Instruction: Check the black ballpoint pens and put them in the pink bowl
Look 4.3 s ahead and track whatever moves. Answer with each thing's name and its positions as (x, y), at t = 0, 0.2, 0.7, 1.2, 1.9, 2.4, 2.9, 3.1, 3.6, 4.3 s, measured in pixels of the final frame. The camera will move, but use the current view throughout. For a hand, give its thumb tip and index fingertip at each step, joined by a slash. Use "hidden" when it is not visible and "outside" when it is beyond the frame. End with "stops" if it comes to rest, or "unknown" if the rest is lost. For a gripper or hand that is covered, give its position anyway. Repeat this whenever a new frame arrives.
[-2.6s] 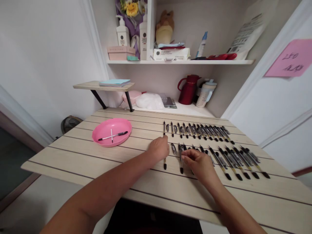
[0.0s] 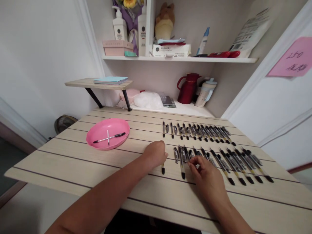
black ballpoint pen: (163, 162) (166, 164) (172, 162) (170, 158) stops
black ballpoint pen: (109, 138) (109, 138) (109, 138) (115, 137) (178, 179) (176, 181) (179, 180) (178, 183) (168, 181) (154, 154)
clear and black pen cap: (120, 135) (120, 135) (120, 135) (120, 135) hidden hidden (187, 159) (185, 164) (205, 154) (185, 143)
left hand: (167, 155)/(163, 150) (168, 155)/(166, 153) (173, 152)/(171, 149) (115, 136)/(116, 136) (186, 171)/(182, 172) (183, 175)/(181, 180) (187, 177)/(187, 181) (188, 178)/(187, 183) (175, 174)/(179, 171) (159, 145)/(163, 145)
right hand: (193, 165)/(191, 165) (194, 165)/(193, 165) (195, 165)/(193, 166) (193, 165)/(192, 167) (188, 153)/(179, 153) (184, 151)/(179, 165) (184, 153)/(177, 158) (186, 152)/(179, 153) (210, 143)/(200, 145) (183, 139)/(181, 145)

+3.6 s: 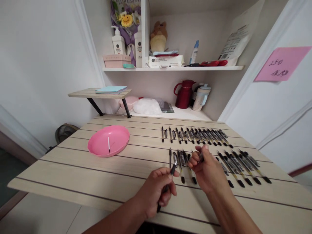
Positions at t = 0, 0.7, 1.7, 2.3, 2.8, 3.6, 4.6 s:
black ballpoint pen: (167, 185) (154, 160) (153, 160) (154, 160) (155, 161) (155, 162) (151, 160)
clear and black pen cap: (201, 157) (182, 147) (165, 153) (161, 156) stops
left hand: (174, 177)/(178, 175) (158, 150)/(161, 150) (157, 151)/(159, 151) (158, 150)/(161, 152) (159, 151)/(161, 153) (160, 151)/(162, 154) (156, 153)/(157, 156)
right hand: (205, 146)/(197, 149) (179, 143)/(179, 149) (165, 150)/(164, 148) (161, 140)/(162, 146) (157, 139)/(160, 144) (157, 141)/(160, 146) (166, 143)/(165, 143)

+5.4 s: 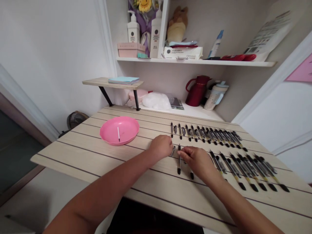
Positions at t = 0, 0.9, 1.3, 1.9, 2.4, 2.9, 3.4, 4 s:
black ballpoint pen: hidden (155, 142) (155, 142) (156, 148) (157, 152) (168, 154) stops
left hand: (172, 147)/(171, 147) (171, 152)/(173, 149) (171, 152)/(173, 149) (167, 142)/(162, 142) (158, 149)/(159, 145) (170, 148)/(168, 145) (170, 151)/(170, 147) (170, 152)/(170, 148)
right hand: (179, 153)/(181, 160) (172, 158)/(176, 160) (174, 159)/(178, 161) (187, 162)/(188, 165) (195, 176)/(195, 182) (194, 175)/(193, 180) (185, 166)/(185, 171) (175, 159)/(178, 160)

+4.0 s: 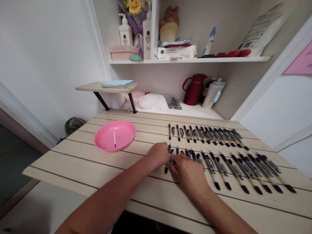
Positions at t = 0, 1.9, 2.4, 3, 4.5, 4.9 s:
black ballpoint pen: (276, 173) (276, 173) (276, 173) (276, 173) (276, 173) (273, 166)
left hand: (168, 156)/(168, 151) (169, 155)/(170, 150) (169, 155)/(170, 150) (159, 158)/(160, 155) unknown
right hand: (173, 163)/(176, 165) (191, 186)/(187, 181) (184, 187)/(178, 181) (182, 194)/(186, 202) (306, 195)/(300, 198) (291, 181)/(294, 185)

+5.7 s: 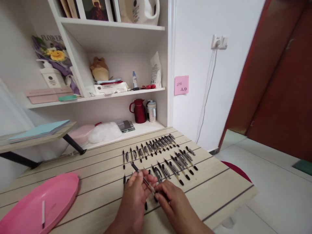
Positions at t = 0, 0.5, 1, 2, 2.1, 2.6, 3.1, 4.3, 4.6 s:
black ballpoint pen: (145, 180) (142, 186) (150, 192) (151, 197) (151, 197) (150, 197) (151, 197) (153, 196) (153, 197)
left hand: (144, 171)/(146, 171) (144, 178)/(149, 186) (154, 186)/(158, 192) (158, 193)/(164, 197) (158, 193)/(163, 196) (157, 192)/(163, 198) (157, 193)/(163, 198) stops
right hand: (158, 198)/(154, 198) (195, 153)/(196, 149) (195, 158)/(193, 157) (158, 170)/(157, 163) (157, 173)/(156, 164) (156, 173)/(156, 163) (157, 174)/(156, 176) (158, 175)/(156, 176) (159, 178)/(156, 176)

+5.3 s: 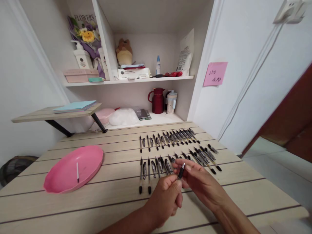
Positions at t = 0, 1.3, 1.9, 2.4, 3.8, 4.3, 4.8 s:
black ballpoint pen: (175, 184) (173, 183) (171, 184) (168, 184) (82, 160) (82, 171) (78, 175)
clear and black pen cap: (213, 149) (211, 141) (183, 156) (175, 165) (86, 152) (88, 162) (85, 164)
left hand: (181, 181)/(186, 187) (178, 181)/(182, 187) (177, 182)/(183, 188) (177, 185)/(182, 186) (85, 160)/(87, 163) (87, 167)/(85, 166) (131, 174)/(135, 169)
right hand: (185, 167)/(179, 163) (207, 142)/(209, 146) (183, 158)/(182, 153) (176, 167)/(175, 163) unknown

